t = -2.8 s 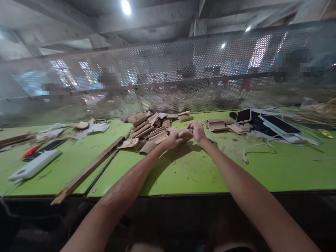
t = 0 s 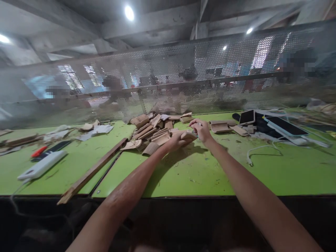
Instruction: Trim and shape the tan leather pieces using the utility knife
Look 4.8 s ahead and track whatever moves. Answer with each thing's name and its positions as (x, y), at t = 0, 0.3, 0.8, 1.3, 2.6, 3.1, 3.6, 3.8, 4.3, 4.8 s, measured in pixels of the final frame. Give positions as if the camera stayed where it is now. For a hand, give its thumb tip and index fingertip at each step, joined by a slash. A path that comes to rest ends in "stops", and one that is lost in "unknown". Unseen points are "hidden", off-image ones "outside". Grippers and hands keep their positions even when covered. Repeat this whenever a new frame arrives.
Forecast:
stack of tan leather pieces: (188, 137) (189, 137) (188, 136) (172, 127) (164, 135) (164, 135) stops
left hand: (192, 140)/(195, 138) (191, 141)/(195, 138) (192, 141)/(195, 140) (175, 127)/(173, 126) (168, 132)/(166, 126) unknown

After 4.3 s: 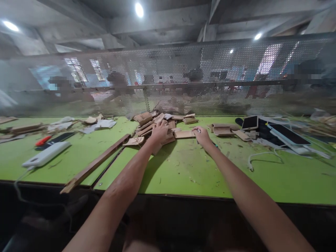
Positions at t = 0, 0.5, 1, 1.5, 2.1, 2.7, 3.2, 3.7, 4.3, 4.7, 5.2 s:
stack of tan leather pieces: (168, 136) (168, 136) (169, 133) (168, 132) (161, 130) (159, 129) (168, 133) (175, 137) (177, 138) (179, 138) (181, 137)
left hand: (173, 136)/(170, 129) (172, 130)/(170, 129) (168, 122)/(168, 123) (165, 123)/(164, 122) (154, 119)/(154, 120) (159, 116)/(165, 121) (172, 124)/(173, 128) (178, 127)/(178, 123) (182, 129)/(182, 122) (183, 132)/(184, 124) (183, 131)/(182, 125)
right hand: (195, 131)/(193, 131) (195, 131)/(194, 131) (195, 131)/(193, 131) (193, 132)/(192, 132) (193, 132)/(191, 132) (192, 133)/(190, 133) (192, 133)/(190, 133) (186, 134)/(185, 134) (184, 137)/(181, 134) (183, 135)/(187, 131) (186, 130)/(189, 134)

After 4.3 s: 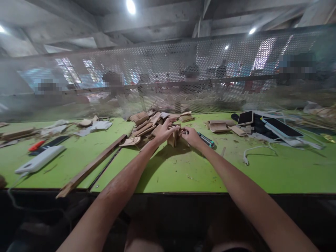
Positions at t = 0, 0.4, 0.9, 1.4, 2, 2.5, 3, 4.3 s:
stack of tan leather pieces: (174, 136) (176, 136) (177, 135) (171, 128) (164, 126) (158, 125) (163, 126) (163, 124)
left hand: (178, 127)/(178, 120) (179, 130)/(180, 122) (179, 129)/(178, 123) (174, 126)/(169, 120) (167, 126)/(167, 122) (160, 123)/(159, 120) (168, 127)/(165, 127) (162, 124)/(163, 122)
right hand: (181, 135)/(178, 132) (180, 132)/(183, 128) (183, 128)/(186, 131) (182, 129)/(182, 130) (187, 127)/(184, 123) (192, 127)/(189, 123) (188, 129)/(185, 125) (186, 131)/(183, 128)

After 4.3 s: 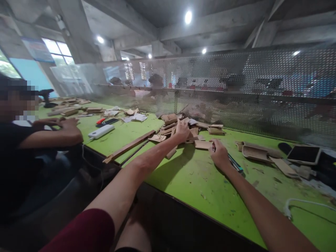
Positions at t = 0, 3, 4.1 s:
stack of tan leather pieces: (189, 132) (189, 132) (176, 127)
left hand: (188, 132)/(190, 130) (193, 128)/(192, 123) (176, 124)/(175, 114)

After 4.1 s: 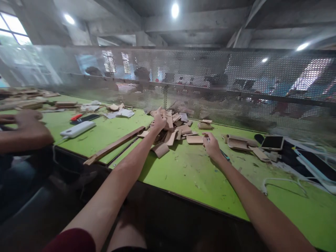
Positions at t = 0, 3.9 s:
left hand: (167, 118)/(166, 109) (195, 134)/(193, 138)
right hand: (204, 137)/(201, 134) (192, 143)/(186, 131)

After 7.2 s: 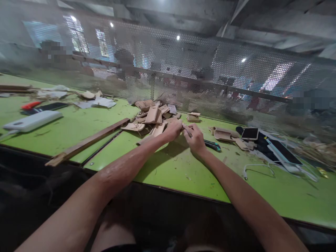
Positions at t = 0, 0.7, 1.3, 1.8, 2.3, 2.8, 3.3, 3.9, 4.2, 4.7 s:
left hand: (181, 128)/(182, 130) (180, 129)/(181, 130) (180, 130)/(183, 131) (182, 127)/(184, 128) (184, 128)/(185, 127) (185, 126)/(187, 124) unknown
right hand: (185, 130)/(181, 126) (187, 131)/(183, 131) (186, 132)/(184, 133) (190, 127)/(188, 128) (192, 126)/(190, 129) (192, 129)/(190, 129) (194, 125)/(191, 121) (195, 125)/(192, 125) (196, 124)/(194, 130) (194, 125)/(191, 130)

